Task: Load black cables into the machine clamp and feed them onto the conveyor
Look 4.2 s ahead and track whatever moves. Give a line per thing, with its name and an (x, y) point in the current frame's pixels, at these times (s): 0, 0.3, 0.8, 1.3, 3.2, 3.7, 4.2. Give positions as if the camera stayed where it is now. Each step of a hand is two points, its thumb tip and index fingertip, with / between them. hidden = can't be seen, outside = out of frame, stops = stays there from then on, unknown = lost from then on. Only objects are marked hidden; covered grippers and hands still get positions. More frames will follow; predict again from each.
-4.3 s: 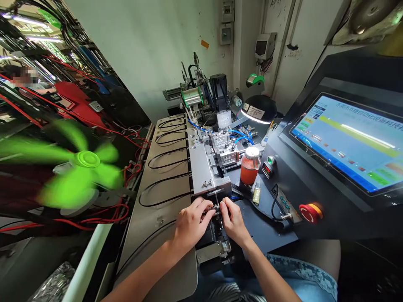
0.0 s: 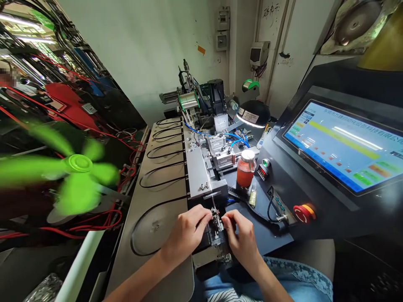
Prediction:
black cable: (132, 241) (130, 240) (131, 239) (124, 239) (135, 206) stops
left hand: (210, 214)/(213, 222) (209, 210)/(211, 221) (210, 211)/(210, 220) (208, 216)/(214, 211) (112, 221)/(114, 227) (108, 238)/(101, 237) (112, 236)/(105, 235)
right hand: (226, 218)/(223, 225) (230, 216)/(228, 224) (223, 206)/(225, 218) (218, 207)/(222, 217) unknown

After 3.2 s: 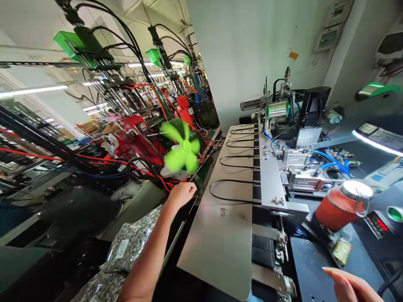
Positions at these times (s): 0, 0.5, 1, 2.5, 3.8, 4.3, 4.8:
black cable: hidden hidden (186, 195) (212, 225) (204, 227) stops
left hand: (197, 191)/(197, 195) (188, 200)/(185, 197) (190, 200)/(187, 197) (286, 261)/(283, 267) (275, 229)/(273, 238) (275, 229)/(274, 234) (276, 236)/(283, 237)

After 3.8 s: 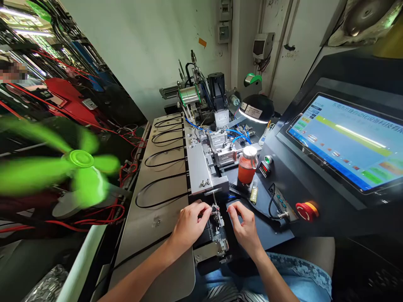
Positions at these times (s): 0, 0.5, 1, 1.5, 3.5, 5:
black cable: (126, 259) (125, 260) (124, 263) (123, 259) (122, 217) (133, 232)
left hand: (210, 208)/(211, 215) (210, 208)/(211, 212) (211, 214)/(217, 211) (204, 211)/(205, 214) (176, 224)/(181, 219) (209, 208)/(211, 217)
right hand: (230, 207)/(229, 217) (219, 203)/(221, 214) (220, 202)/(223, 214) (228, 214)/(220, 213) (249, 212)/(252, 231) (229, 210)/(228, 220)

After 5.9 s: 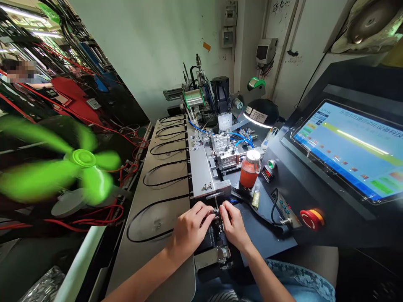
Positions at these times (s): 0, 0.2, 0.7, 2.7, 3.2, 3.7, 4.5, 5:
black cable: (128, 233) (126, 232) (123, 233) (135, 200) stops
black cable: hidden hidden hidden (105, 212) (142, 259) (131, 252) (126, 259) (125, 259)
left hand: (212, 214)/(214, 214) (211, 220)/(218, 214) (206, 216)/(211, 216) (107, 207)/(111, 213) (223, 220)/(223, 226) (219, 226)/(219, 233) (211, 212)/(211, 224) (211, 212)/(212, 223)
right hand: (221, 207)/(225, 218) (221, 206)/(225, 218) (226, 216)/(219, 213) (239, 233)/(236, 233) (231, 220)/(228, 227) (224, 226)/(229, 238) (231, 216)/(232, 228) (229, 211)/(229, 221)

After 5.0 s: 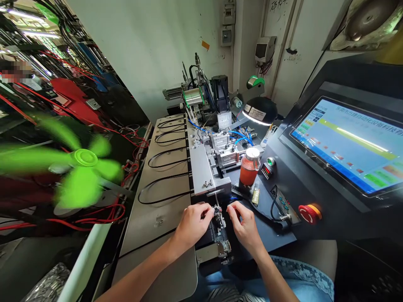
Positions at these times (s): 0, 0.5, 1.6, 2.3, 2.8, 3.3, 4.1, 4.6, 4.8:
black cable: (129, 253) (131, 249) (127, 245) (144, 216) (132, 223) (133, 226) (136, 231) stops
left hand: (212, 209)/(213, 219) (212, 210)/(212, 214) (206, 213)/(206, 217) (169, 210)/(168, 220) unknown
right hand: (229, 207)/(229, 217) (222, 204)/(225, 215) (230, 216)/(222, 215) (246, 222)/(239, 225) (236, 219)/(233, 227) (235, 221)/(232, 227) (225, 223)/(228, 234) (229, 214)/(229, 223) (233, 211)/(232, 221)

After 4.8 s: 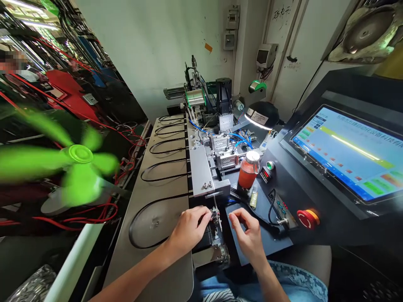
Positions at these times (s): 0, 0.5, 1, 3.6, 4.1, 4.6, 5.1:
black cable: (130, 235) (131, 233) (123, 230) (134, 198) stops
black cable: hidden hidden hidden (92, 235) (153, 213) (132, 256) (138, 270)
left hand: (209, 212)/(211, 222) (211, 211)/(212, 220) (209, 216)/(216, 213) (98, 238)/(94, 239) (173, 192)/(174, 199) (216, 233)/(216, 240) (221, 222)/(220, 233)
right hand: (231, 214)/(231, 224) (225, 207)/(226, 220) (221, 207)/(223, 219) unknown

